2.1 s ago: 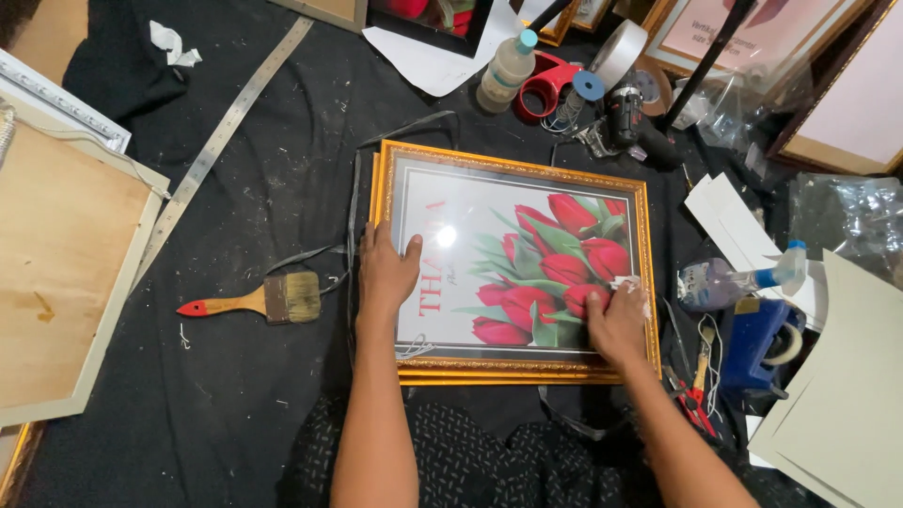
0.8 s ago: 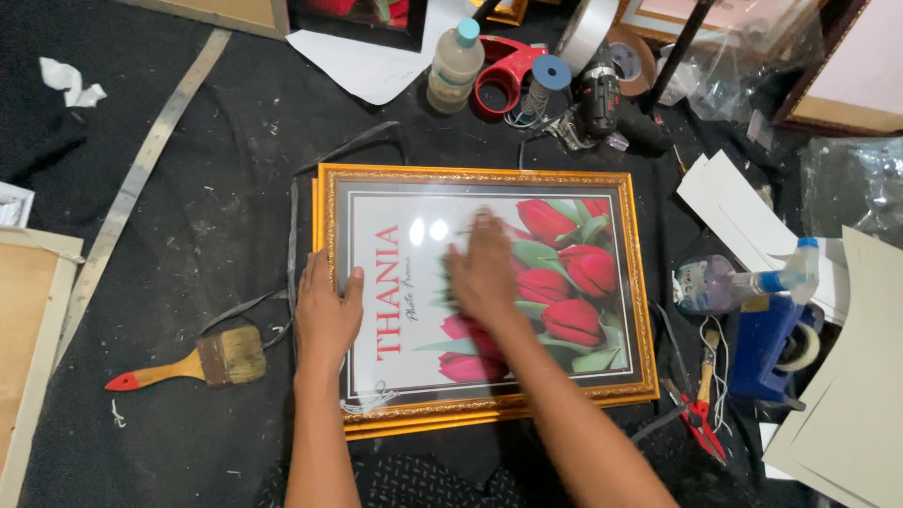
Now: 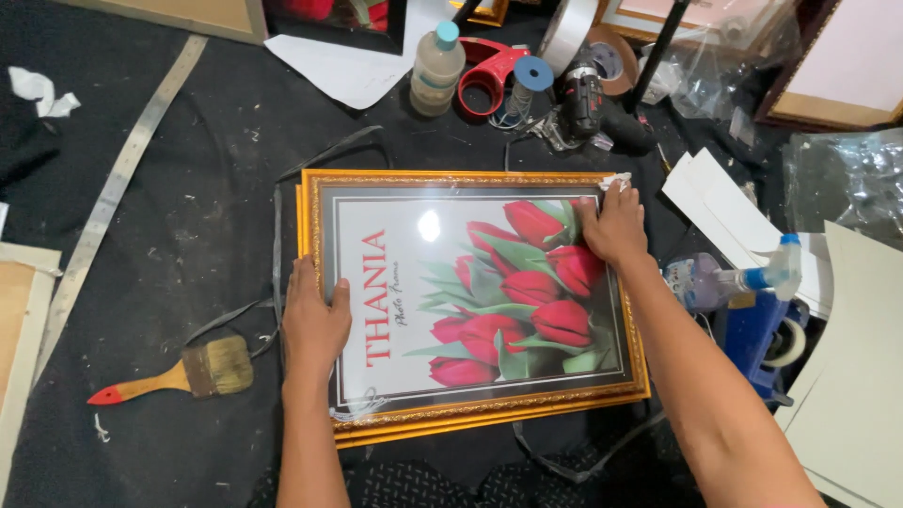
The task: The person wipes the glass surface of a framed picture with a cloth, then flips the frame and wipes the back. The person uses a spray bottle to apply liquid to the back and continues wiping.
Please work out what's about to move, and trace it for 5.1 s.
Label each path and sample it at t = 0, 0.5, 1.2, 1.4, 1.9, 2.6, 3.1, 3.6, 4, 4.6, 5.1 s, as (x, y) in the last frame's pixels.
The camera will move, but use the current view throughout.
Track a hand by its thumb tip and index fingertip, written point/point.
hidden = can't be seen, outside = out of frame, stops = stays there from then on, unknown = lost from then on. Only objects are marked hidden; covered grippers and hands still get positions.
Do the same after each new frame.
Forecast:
small white wiping cloth: (615, 182) (516, 169) (321, 169) (319, 194) (425, 281) (559, 391) (629, 352) (618, 224) (596, 166) (313, 209) (589, 352)
left hand: (341, 282)/(307, 259) (294, 272)/(261, 261) (261, 273)/(246, 260) (267, 272)/(247, 258) (334, 258)/(306, 246) (374, 292)/(325, 265) (367, 289)/(316, 265) (337, 273)/(290, 262) (330, 275)/(287, 264) (318, 267)/(279, 255) (377, 286)/(342, 267)
right hand: (583, 198)/(616, 184) (483, 184)/(515, 173) (300, 206)/(328, 172) (302, 233)/(326, 194) (348, 444)/(331, 399) (577, 427)/(554, 396) (627, 399)/(630, 352) (595, 259)/(621, 225) (569, 178)/(591, 167) (305, 259)/(309, 224) (556, 389)/(583, 353)

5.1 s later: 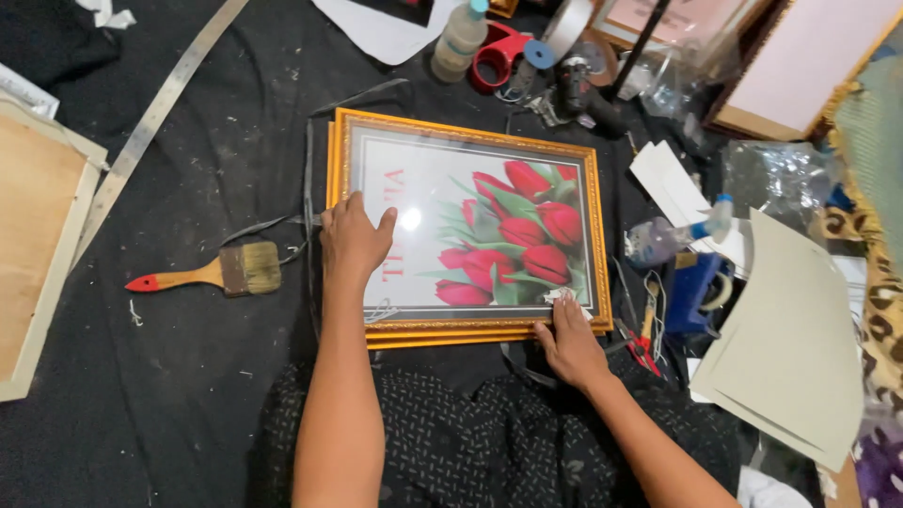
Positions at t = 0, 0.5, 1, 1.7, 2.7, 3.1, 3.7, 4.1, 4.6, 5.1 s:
small white wiping cloth: (562, 296) (391, 309) (584, 272) (589, 240) (451, 266) (453, 265) (484, 231) (486, 174) (505, 154) (522, 134)
right hand: (533, 325)/(555, 300) (360, 347)/(353, 319) (554, 287)/(576, 276) (551, 252)/(580, 245) (451, 306)/(449, 276) (444, 317)/(448, 273) (449, 269)/(475, 239) (469, 203)/(478, 183) (393, 208)/(420, 173) (499, 161)/(520, 139)

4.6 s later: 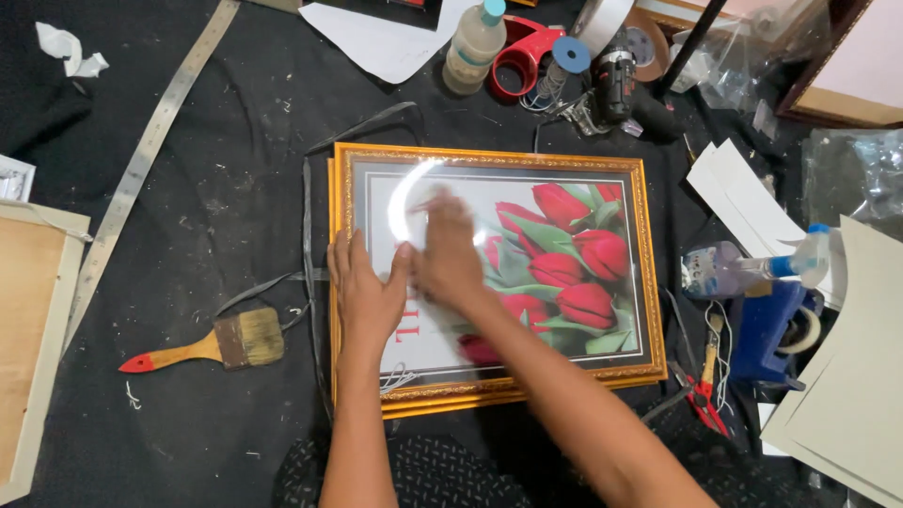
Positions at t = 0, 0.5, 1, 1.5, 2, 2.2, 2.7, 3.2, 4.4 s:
gold and white picture frame with tulip print: (497, 274) (497, 274) (497, 274) (497, 274) (497, 274) (503, 276) (500, 278) (509, 288) (524, 272)
small white wiping cloth: (530, 172) (550, 146) (614, 294) (655, 308) (631, 292) (635, 289) (632, 289) (666, 286) hidden
left hand: (404, 247)/(359, 233) (398, 243)/(351, 228) (392, 246)/(345, 232) (388, 251)/(336, 242) (352, 257)/(323, 268) (356, 264)/(331, 270) (352, 257)/(322, 269) (330, 249)/(329, 306) (294, 257)/(304, 231)
right hand: (403, 246)/(433, 202) (523, 180)/(547, 151) (589, 334)/(606, 299) (653, 296)/(662, 304) (644, 285)/(645, 280) (643, 282)/(643, 284) (647, 275)/(646, 280) (677, 264)/(675, 289) (719, 258)/(696, 238)

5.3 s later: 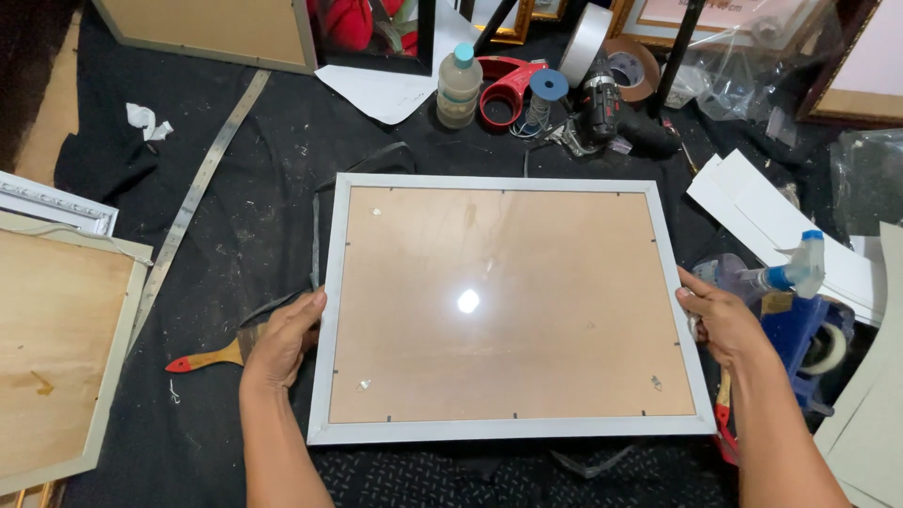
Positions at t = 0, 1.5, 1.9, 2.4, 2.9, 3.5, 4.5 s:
gold and white picture frame with tulip print: (505, 302) (491, 298) (488, 297) (490, 285) stops
small white wiping cloth: (690, 310) (654, 311) (653, 291) (631, 365) (616, 347) (583, 374) (503, 352)
left hand: (325, 297)/(344, 291) (360, 289)/(329, 301) (358, 282)/(327, 295) (444, 304)/(397, 256) (339, 256)/(301, 243) (329, 253)/(294, 243) (312, 250)/(289, 244)
right hand: (680, 292)/(677, 270) (660, 301)/(654, 266) (665, 290)/(652, 260) (646, 362)/(631, 341) (621, 343)/(621, 347) (575, 399)/(571, 381) (505, 373)/(501, 340)

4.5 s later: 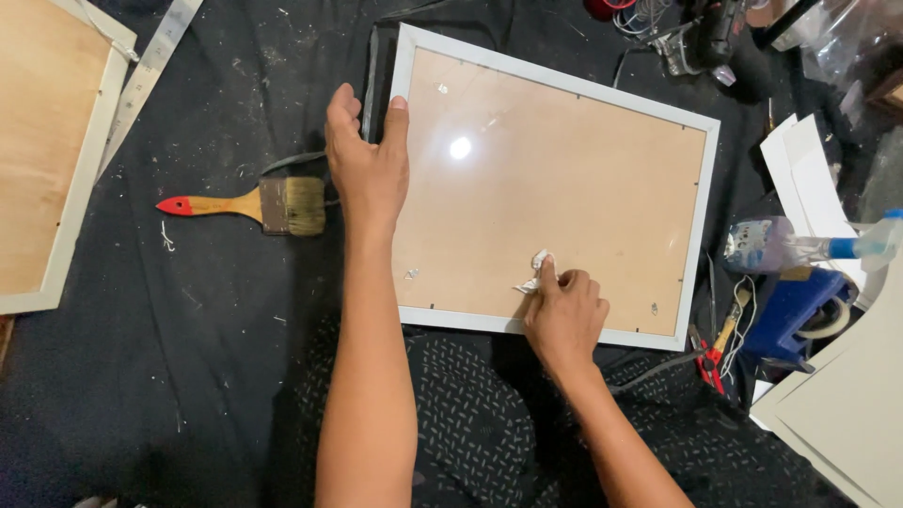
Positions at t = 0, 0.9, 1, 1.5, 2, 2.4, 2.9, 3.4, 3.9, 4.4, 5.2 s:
small white wiping cloth: (536, 272) (453, 292) (435, 290) (572, 282) (559, 279) (559, 279) (559, 279) (561, 274) (527, 300) (491, 279) (507, 294)
clear spray bottle with blue nozzle: (787, 246) (787, 246) (787, 246) (787, 246) (787, 246) (787, 246) (787, 246) (787, 246) (787, 246) (810, 306) (601, 354)
left hand: (395, 103)/(346, 88) (387, 103)/(344, 89) (406, 107)/(359, 96) (581, 314)/(590, 278) (560, 378)/(564, 339) (569, 425)/(529, 401) (558, 457)/(508, 414) (595, 374)/(584, 323) (579, 385)/(547, 324) (539, 356)/(518, 303) (549, 381)/(531, 316)
right hand: (544, 294)/(547, 259) (459, 321)/(459, 286) (446, 318)/(442, 287) (636, 343)/(616, 301) (641, 349)/(631, 327) (635, 416)/(639, 388) (630, 419)/(628, 393) (686, 306)/(677, 286) (790, 245)/(862, 267) (860, 265)/(868, 267) (575, 318)/(577, 316)

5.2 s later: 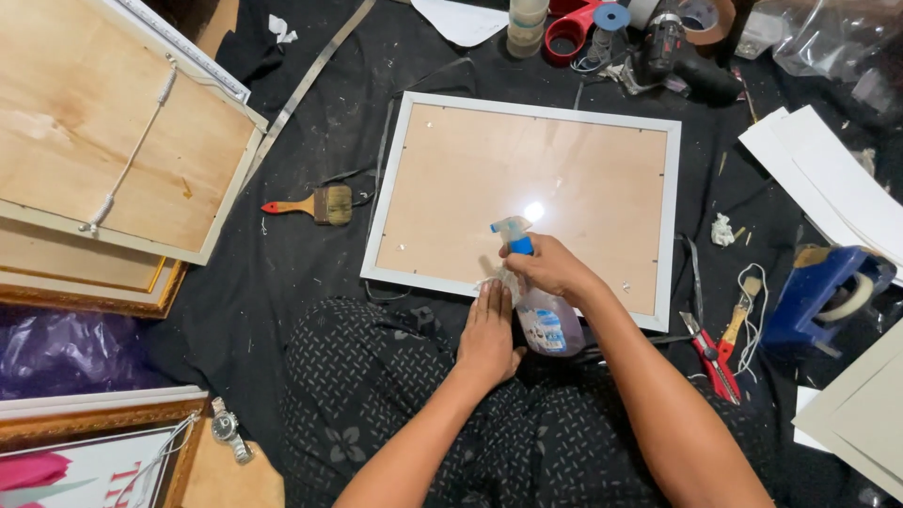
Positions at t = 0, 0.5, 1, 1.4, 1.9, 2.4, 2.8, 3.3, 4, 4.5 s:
small white wiping cloth: (498, 282) (499, 277) (497, 279) (496, 279) (495, 276) (498, 274) (517, 273) (519, 267) (453, 243) (494, 239)
clear spray bottle with blue nozzle: (542, 303) (632, 299) (760, 236) (776, 250) (762, 251) (755, 241) (764, 241) stops
left hand: (524, 351)/(506, 290) (522, 350)/(505, 291) (518, 350)/(503, 291) (518, 349)/(503, 291) (521, 345)/(504, 290) (522, 343)/(505, 288) (537, 335)/(519, 278) (388, 197)/(369, 185) (402, 183)/(382, 186) (407, 188)/(383, 185)
right hand: (508, 265)/(513, 265) (597, 249)/(605, 260) (773, 211)/(809, 208) (794, 228)/(817, 228) (760, 234)/(793, 241) (747, 235)/(788, 235) (627, 288)/(630, 274) (466, 302)/(497, 270) (412, 279)/(437, 249) (431, 260)/(472, 239)

